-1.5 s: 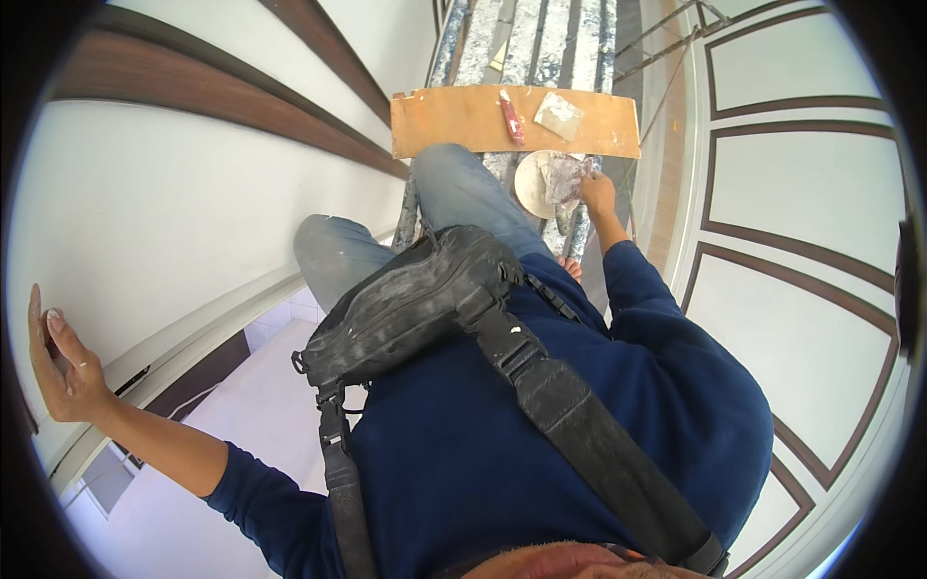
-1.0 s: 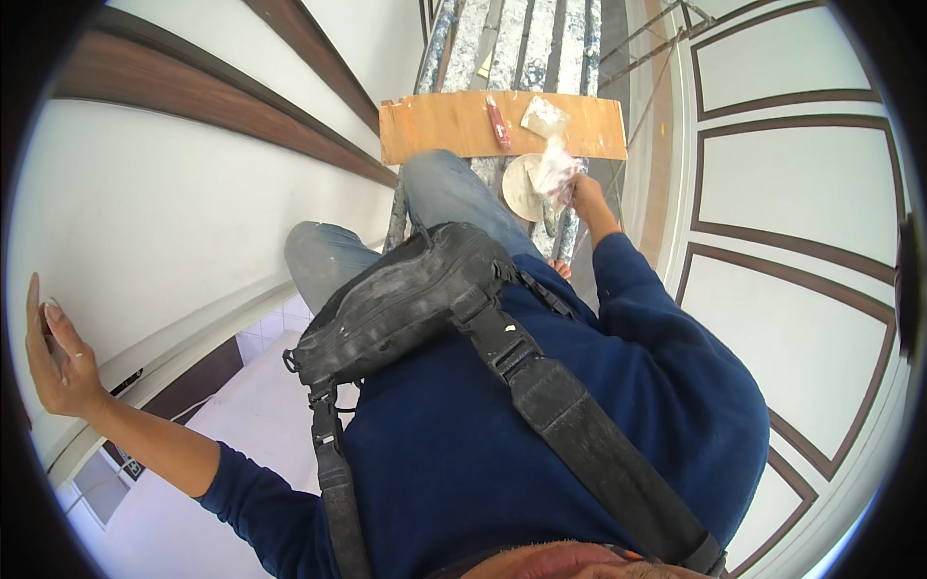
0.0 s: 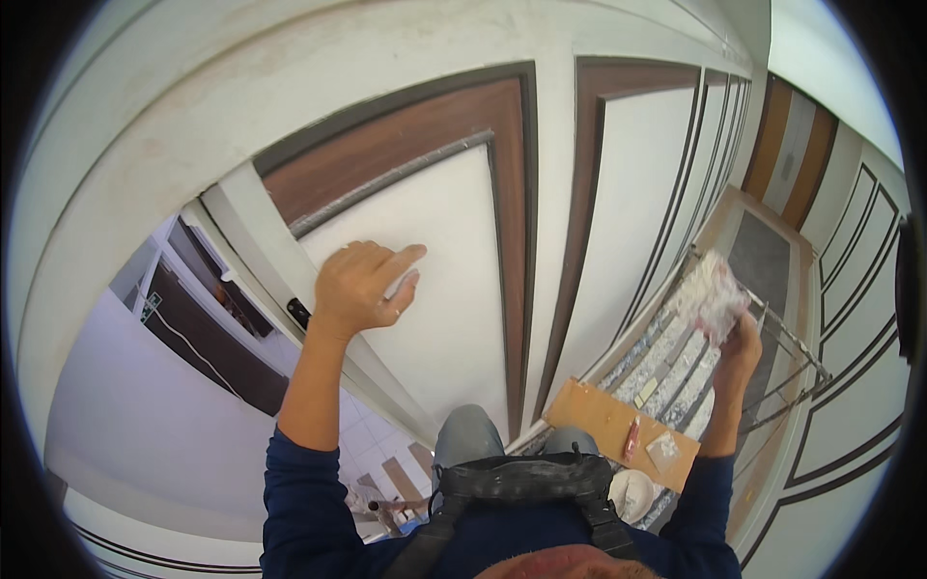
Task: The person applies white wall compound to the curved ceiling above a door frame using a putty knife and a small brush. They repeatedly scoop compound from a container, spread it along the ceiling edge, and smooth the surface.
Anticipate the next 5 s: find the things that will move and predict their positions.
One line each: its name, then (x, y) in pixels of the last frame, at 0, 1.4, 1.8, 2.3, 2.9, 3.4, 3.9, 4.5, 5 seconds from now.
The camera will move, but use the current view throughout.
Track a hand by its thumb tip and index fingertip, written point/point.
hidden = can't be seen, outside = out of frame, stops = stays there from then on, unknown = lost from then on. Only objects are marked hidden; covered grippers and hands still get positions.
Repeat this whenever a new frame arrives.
wide compound-smeared putty knife: (714, 297) outside outside outside outside outside outside outside (316, 66)
right hand: (743, 321)/(733, 307) outside outside outside outside outside outside outside (375, 57)/(370, 49)

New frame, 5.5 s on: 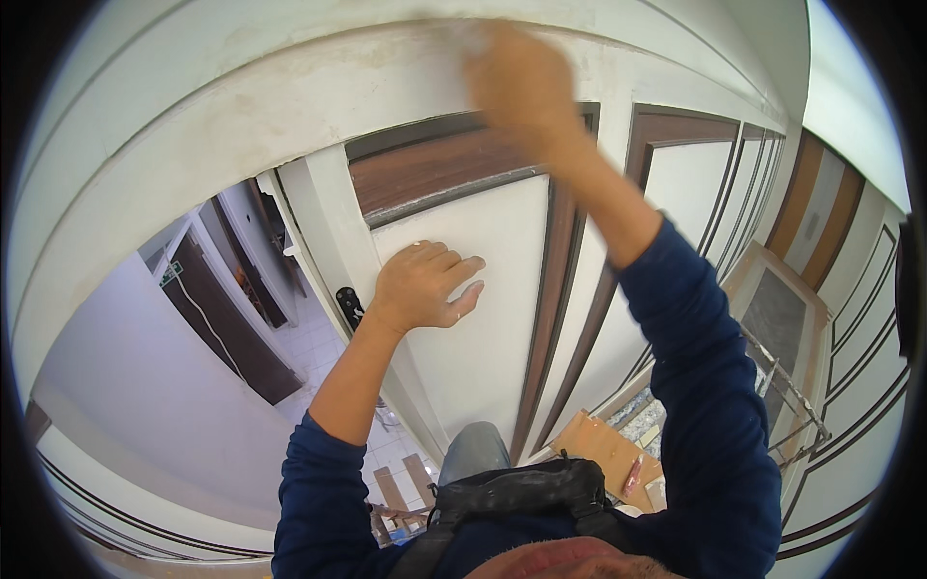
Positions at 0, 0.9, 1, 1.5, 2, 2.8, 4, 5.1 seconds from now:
wide compound-smeared putty knife: (452, 36) (506, 28) (509, 23) (487, 20) (520, 13) (402, 74) (588, 41) (654, 527)
left hand: (473, 282)/(479, 265) (477, 282)/(479, 268) (475, 283)/(476, 270) (477, 281)/(482, 267) (474, 281)/(478, 267) (465, 280)/(472, 265) (468, 281)/(476, 262) (601, 432)/(623, 392)
right hand: (479, 58)/(482, 42) (544, 29)/(523, 19) (545, 21)/(529, 18) (528, 20)/(509, 17) (545, 21)/(530, 11) (441, 85)/(419, 77) (580, 71)/(574, 48) (650, 526)/(650, 519)

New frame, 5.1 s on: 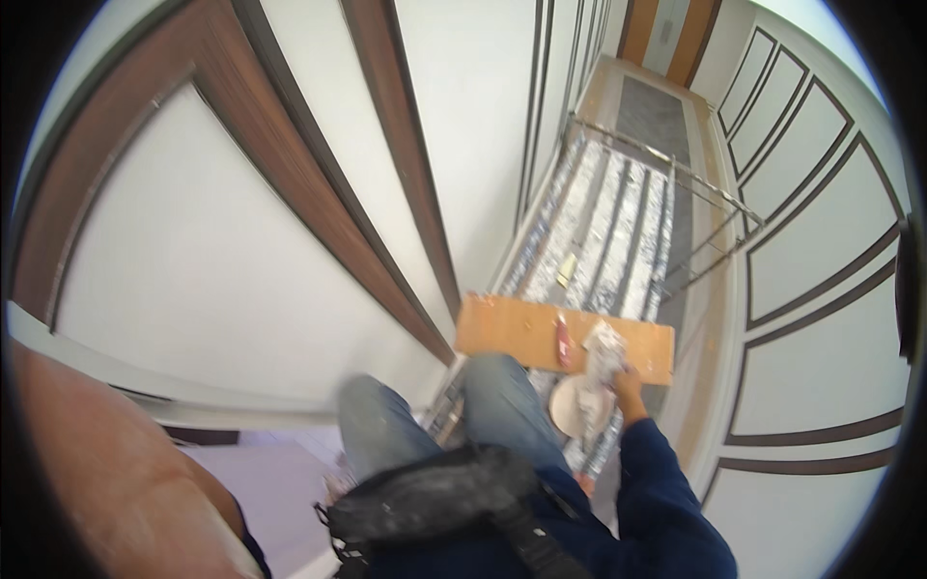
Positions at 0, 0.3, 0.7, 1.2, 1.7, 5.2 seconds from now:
wide compound-smeared putty knife: (604, 352) (593, 269) (587, 282) (580, 300) (580, 300) hidden
left hand: (336, 466)/(300, 399) (200, 329)/(164, 268) (376, 410)/(354, 393) unknown
right hand: (599, 344)/(596, 335) (576, 295)/(583, 288) (475, 307)/(482, 293) (460, 338)/(465, 320) (456, 336)/(461, 319) unknown

